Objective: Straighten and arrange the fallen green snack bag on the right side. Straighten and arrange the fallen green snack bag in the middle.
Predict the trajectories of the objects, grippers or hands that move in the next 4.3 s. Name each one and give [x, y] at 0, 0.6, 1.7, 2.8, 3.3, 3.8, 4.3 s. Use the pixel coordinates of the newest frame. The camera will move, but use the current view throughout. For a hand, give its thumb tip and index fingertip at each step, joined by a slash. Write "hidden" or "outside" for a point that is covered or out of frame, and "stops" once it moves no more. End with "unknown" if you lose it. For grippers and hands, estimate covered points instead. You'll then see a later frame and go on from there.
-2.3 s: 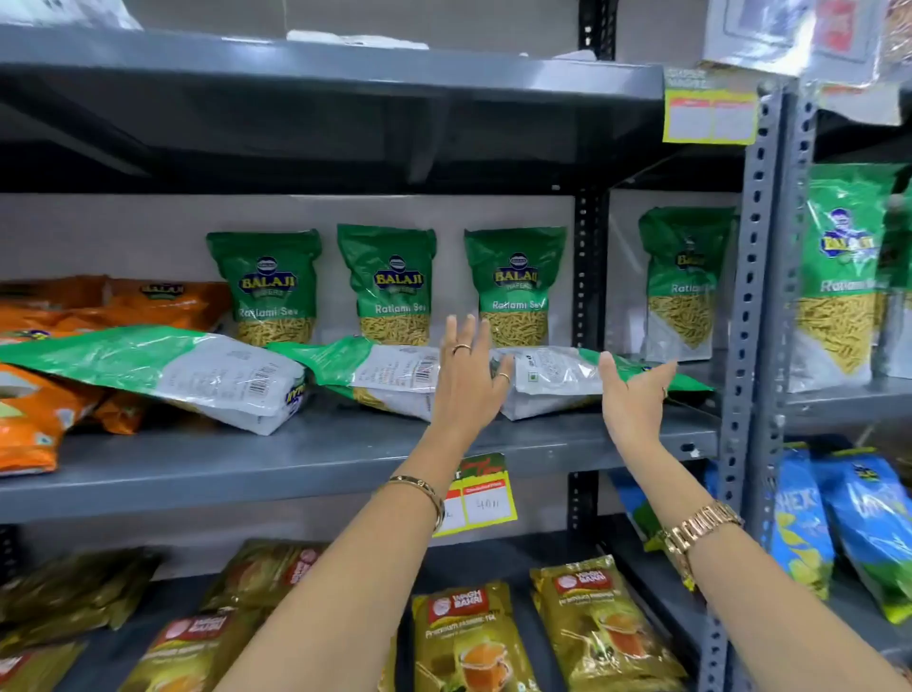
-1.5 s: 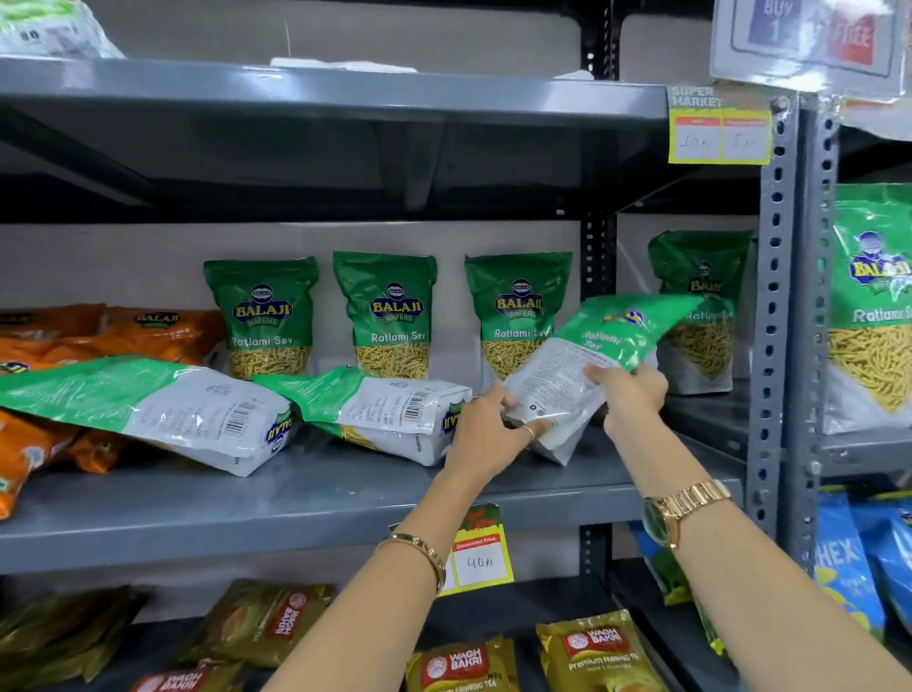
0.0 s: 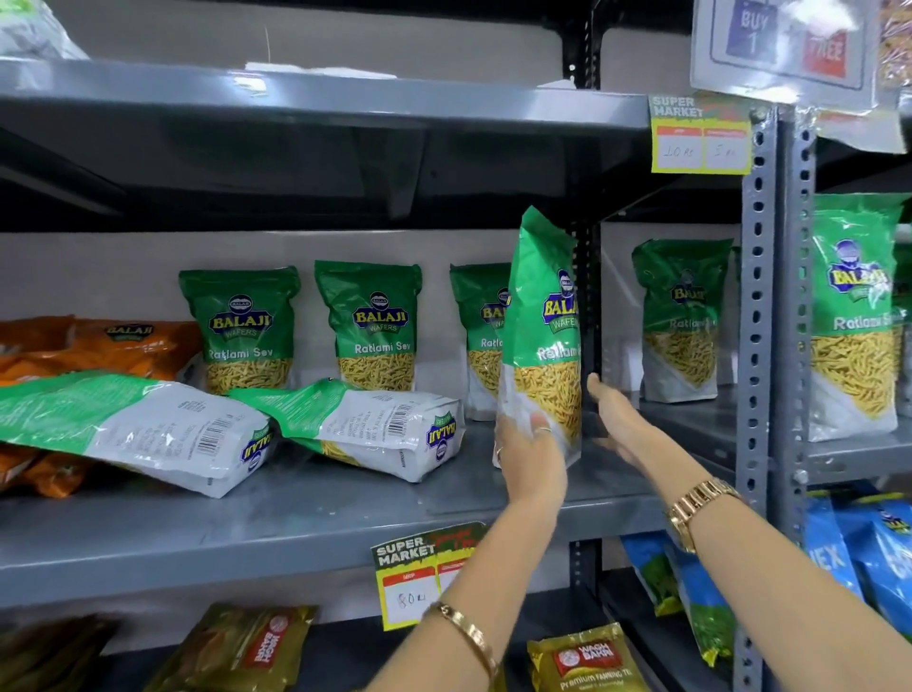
green Balaji Ratlami Sev bag: [542, 340] [537, 346] [568, 346] [555, 348] stops
green Balaji Ratlami Sev bag: [356, 425] [356, 425] [356, 425] [358, 425] [360, 367] [372, 357] [363, 359]
left hand: [528, 413]/[505, 403] [506, 419]/[488, 428] [489, 427]/[475, 416] [373, 422]/[351, 433] [337, 430]/[320, 371] [297, 423]/[313, 384] [308, 403]/[335, 416]
right hand: [587, 373]/[582, 386] [566, 407]/[575, 408] [619, 407]/[662, 386] [399, 396]/[413, 408] [376, 434]/[411, 429] [367, 430]/[442, 401] [419, 395]/[413, 406]

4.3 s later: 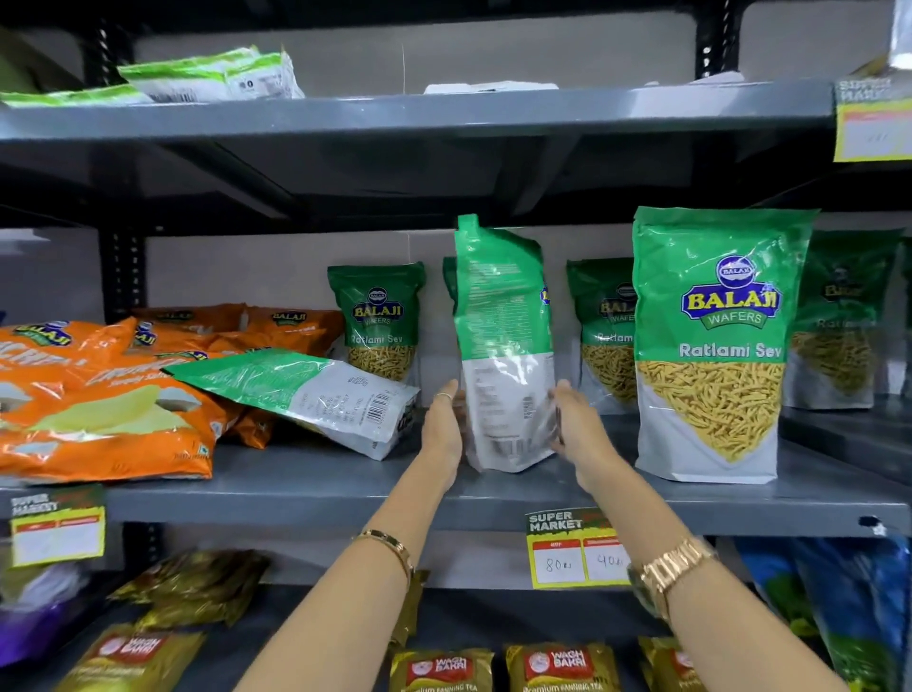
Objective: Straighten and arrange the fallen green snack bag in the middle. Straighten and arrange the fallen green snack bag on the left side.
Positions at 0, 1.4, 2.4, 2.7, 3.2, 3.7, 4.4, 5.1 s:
green Balaji Ratlami Sev bag: [302, 395] [302, 395] [302, 395] [302, 395] [302, 395] [300, 392] [315, 398] [337, 355]
left hand: [457, 384]/[482, 397] [479, 401]/[446, 401] [491, 398]/[451, 415] [523, 428]/[477, 402] [514, 430]/[485, 403] [397, 407]/[387, 404] [314, 384]/[284, 425] [320, 385]/[321, 358]
right hand: [558, 382]/[545, 394] [539, 390]/[551, 404] [576, 357]/[596, 349] [547, 245]/[549, 214] [529, 220]/[532, 209] [511, 245]/[501, 234] [369, 373]/[381, 382] [350, 399]/[377, 409]

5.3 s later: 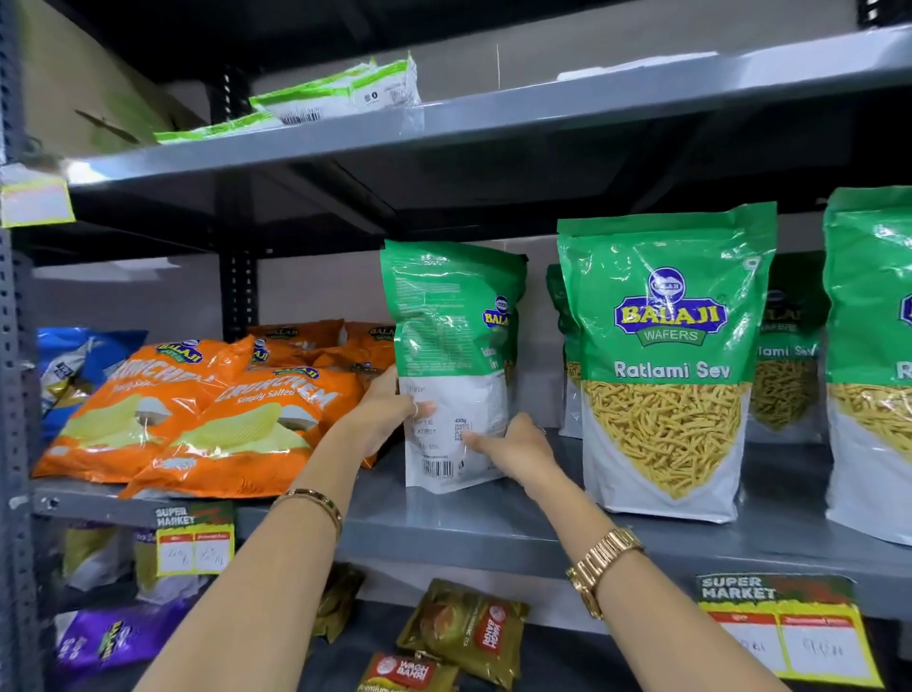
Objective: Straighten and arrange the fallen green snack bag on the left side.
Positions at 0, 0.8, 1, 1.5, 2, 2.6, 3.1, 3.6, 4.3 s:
left hand: [433, 410]/[437, 374] [412, 410]/[437, 412] [402, 420]/[425, 415] [443, 395]/[420, 411] [443, 404]/[412, 416] [422, 416]/[387, 422] [436, 424]/[401, 412] [436, 462]/[406, 410] [438, 452]/[389, 405]
right hand: [463, 433]/[505, 427] [497, 404]/[479, 421] [514, 398]/[502, 420] [497, 405]/[509, 417] [492, 410]/[503, 429] [481, 424]/[516, 431] [489, 350]/[508, 326] [470, 230]/[465, 221] [489, 235]/[469, 219]

